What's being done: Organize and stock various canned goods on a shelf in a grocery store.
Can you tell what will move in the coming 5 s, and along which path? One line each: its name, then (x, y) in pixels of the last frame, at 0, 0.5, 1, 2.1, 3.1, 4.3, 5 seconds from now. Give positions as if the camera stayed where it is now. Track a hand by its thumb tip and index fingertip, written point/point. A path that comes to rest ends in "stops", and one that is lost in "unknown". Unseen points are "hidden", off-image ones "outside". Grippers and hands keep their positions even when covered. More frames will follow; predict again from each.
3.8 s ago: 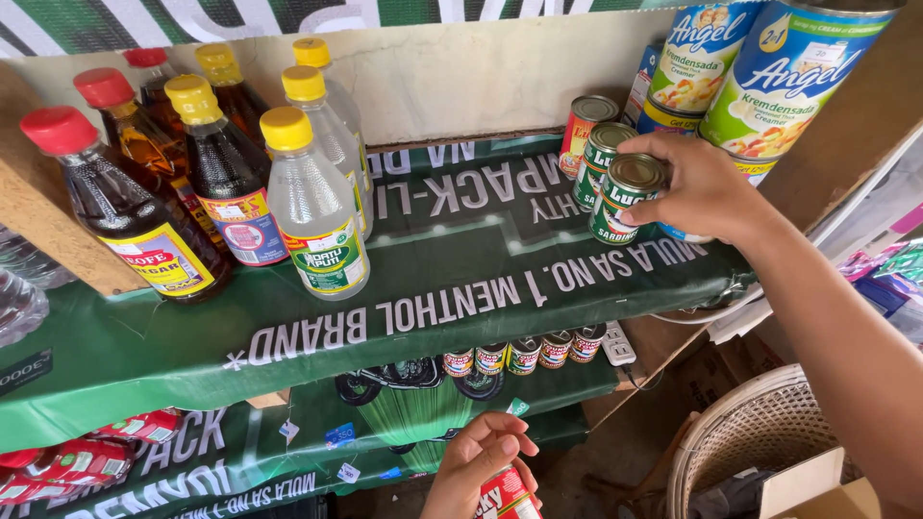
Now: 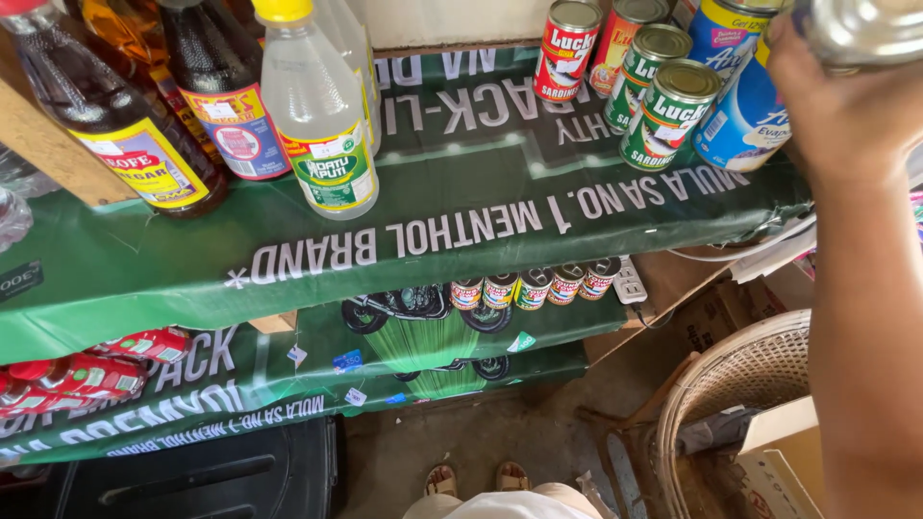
blue and green Angel Kremdensada can: (858, 29) (618, 235) (532, 251) (789, 68) (776, 80) (753, 134) (753, 134)
blue and yellow Angel evaporated milk can: (750, 112) (750, 112) (764, 96) (860, 274) (800, 353) (677, 431) (642, 431)
right hand: (793, 63)/(808, 42) (591, 257)/(675, 154) (764, 119)/(858, 80) (776, 268)/outside (771, 375)/(878, 348) (631, 457)/(732, 405) (609, 465)/(690, 402)

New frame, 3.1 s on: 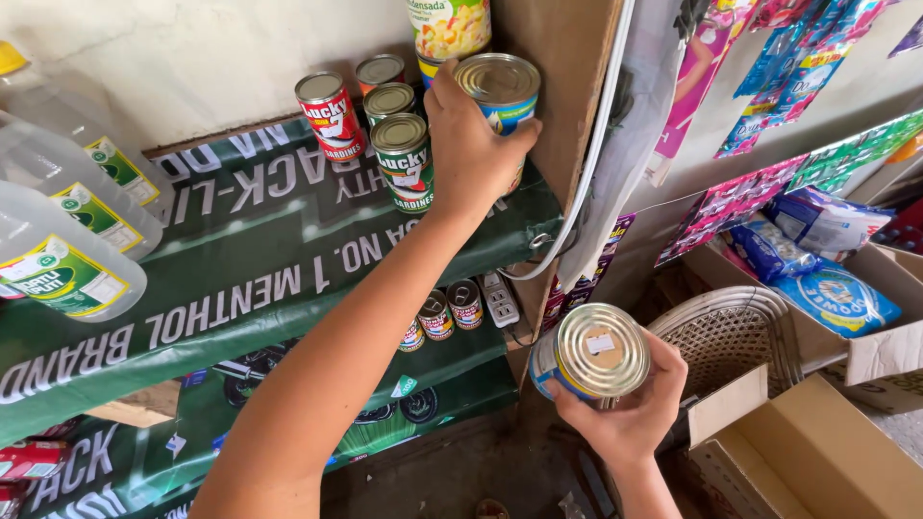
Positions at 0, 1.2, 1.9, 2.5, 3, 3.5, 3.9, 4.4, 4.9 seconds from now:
blue and green Angel Kremdensada can: (495, 115) (455, 180) stops
blue and yellow Angel evaporated milk can: (591, 356) (446, 464) (413, 471) (399, 470) (395, 470) (369, 489) (352, 506) (342, 508) (341, 508)
left hand: (535, 124)/(451, 58) (381, 493)/(381, 473) (354, 504)/(358, 484) (341, 491)/(345, 478) (338, 500)/(334, 486) outside/(378, 423) outside/(356, 448) outside/(358, 457) outside/(362, 462)
right hand: (554, 385)/(642, 341) (426, 495)/(486, 427) (407, 507)/(451, 431) (391, 507)/(437, 425) (388, 508)/(431, 426) outside/(425, 434) (422, 506)/(399, 481) (399, 510)/(383, 493) outside/(394, 511)

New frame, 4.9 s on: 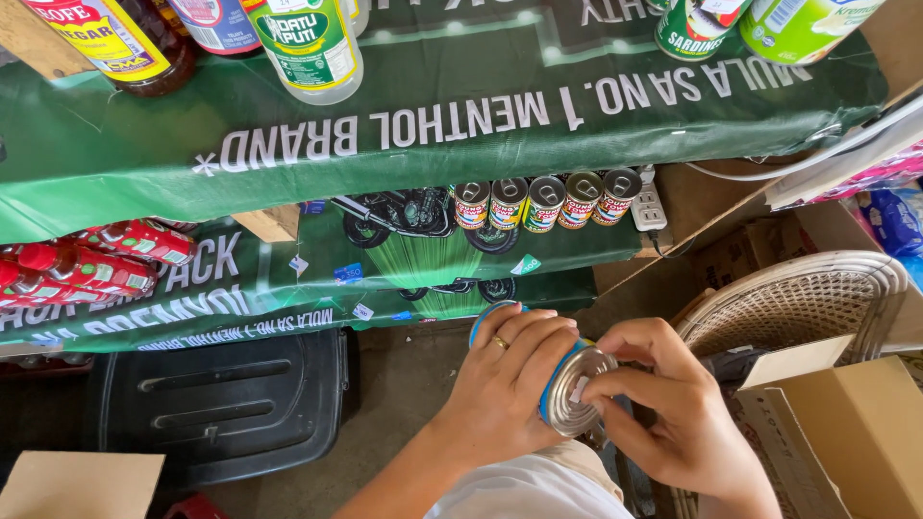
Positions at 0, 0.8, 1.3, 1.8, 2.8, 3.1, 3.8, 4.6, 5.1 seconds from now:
blue and yellow Angel evaporated milk can: (551, 373) (552, 371) (551, 370) (552, 373) (557, 375) (557, 375) (557, 380) (561, 378) (571, 388)
left hand: (576, 413)/(575, 334) (582, 402)/(577, 331) (575, 407)/(578, 328) (579, 410)/(572, 332) (584, 406)/(575, 331) (583, 404)/(574, 329) (579, 414)/(579, 336) (583, 417)/(575, 335) (595, 429)/(576, 337)
right hand: (609, 402)/(596, 389) (605, 402)/(598, 392) (614, 389)/(598, 373) (610, 402)/(594, 392) (599, 374)/(604, 370) (605, 376)/(608, 375) (602, 388)/(601, 371) (614, 399)/(623, 383) (637, 414)/(668, 415)

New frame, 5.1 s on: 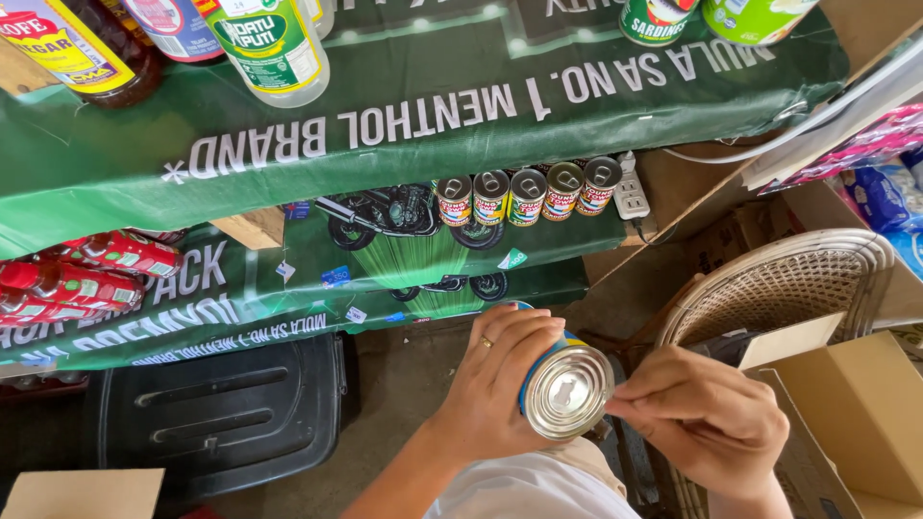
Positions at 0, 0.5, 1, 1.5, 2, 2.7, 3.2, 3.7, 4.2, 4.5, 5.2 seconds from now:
blue and yellow Angel evaporated milk can: (554, 379) (553, 381) (553, 385) (548, 374) (547, 373) (555, 383) (557, 379) (559, 394) (558, 398) (558, 392) (546, 349)
left hand: (580, 419)/(556, 328) (578, 406)/(563, 336) (583, 416)/(566, 345) (578, 403)/(557, 333) (577, 400)/(557, 332) (583, 413)/(569, 342) (579, 418)/(563, 328) (557, 450)/(573, 343) (554, 454)/(573, 350) (550, 450)/(568, 340) (563, 403)/(562, 312)
right hand: (618, 401)/(647, 401) (585, 405)/(588, 389) (609, 411)/(589, 397) (583, 399)/(582, 386) (587, 414)/(573, 408) (605, 409)/(591, 394) (603, 408)/(596, 407) (578, 416)/(569, 394) (584, 423)/(573, 411) (583, 412)/(579, 393) (562, 341)/(563, 326)

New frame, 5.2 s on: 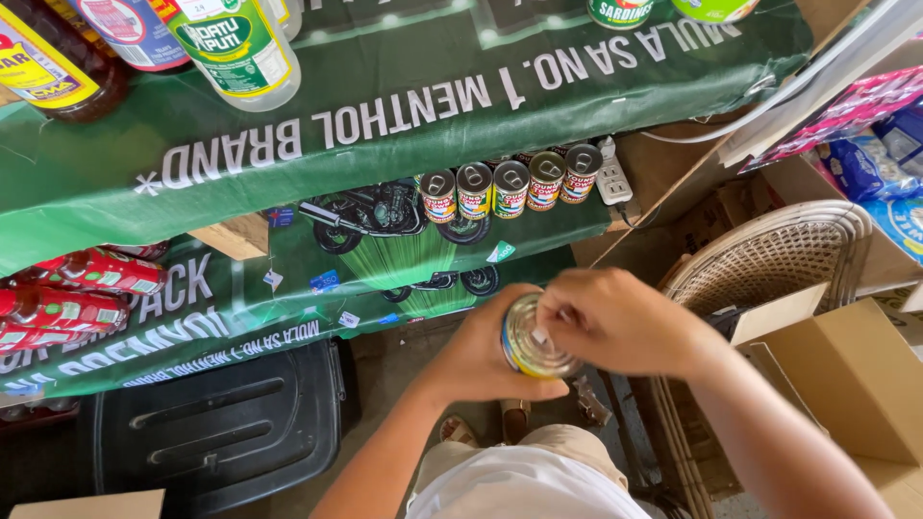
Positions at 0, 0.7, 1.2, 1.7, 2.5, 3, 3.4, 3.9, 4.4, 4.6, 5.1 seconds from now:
blue and yellow Angel evaporated milk can: (537, 339) (516, 338) (518, 333) (537, 350) (553, 365) (552, 360) (549, 361) (550, 362) (636, 249) (733, 95) outside
left hand: (556, 391)/(551, 301) (494, 343)/(532, 273) (516, 380)/(529, 291) (556, 422)/(543, 298) (567, 437)/(557, 309) (561, 433)/(555, 309) (558, 432)/(555, 312) (562, 433)/(558, 319) (645, 329)/(636, 197) (776, 159)/(743, 7) (859, 9)/outside
right hand: (551, 329)/(552, 315) (518, 295)/(522, 302) (525, 298)/(525, 305) (569, 353)/(557, 346) (573, 359)/(563, 346) (561, 330)/(556, 317) (551, 336)/(552, 319) (556, 346)/(560, 329) (675, 283)/(659, 270) (669, 307)/(662, 286) (650, 331)/(649, 320)

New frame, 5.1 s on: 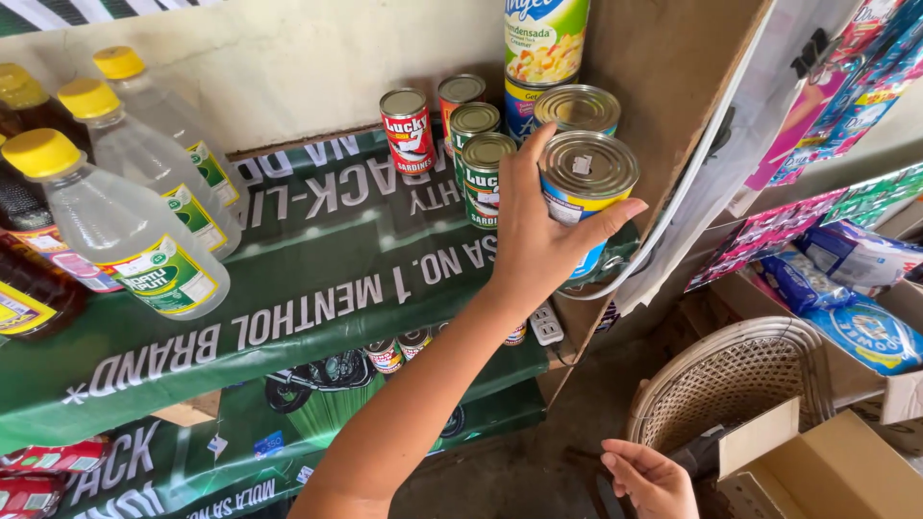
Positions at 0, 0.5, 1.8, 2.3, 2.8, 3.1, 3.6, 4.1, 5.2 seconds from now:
blue and yellow Angel evaporated milk can: (584, 199) (580, 194) (595, 29) (582, 35) (590, 42) (592, 41) (599, 46) (599, 37) (584, 28)
left hand: (634, 212)/(548, 124) (618, 244)/(528, 165) (636, 60)/outside (620, 67)/outside (631, 92)/(535, 10) (629, 97)/(553, 44) (625, 55)/outside (605, 118)/(558, 31) (578, 114)/(564, 59)
right hand: (610, 460)/(608, 447) (583, 450)/(577, 444) (576, 452)/(574, 439) (587, 458)/(584, 447) (575, 458)/(571, 450) (573, 456)/(568, 447) (579, 459)/(575, 451) (657, 181)/(677, 135) (569, 48)/outside

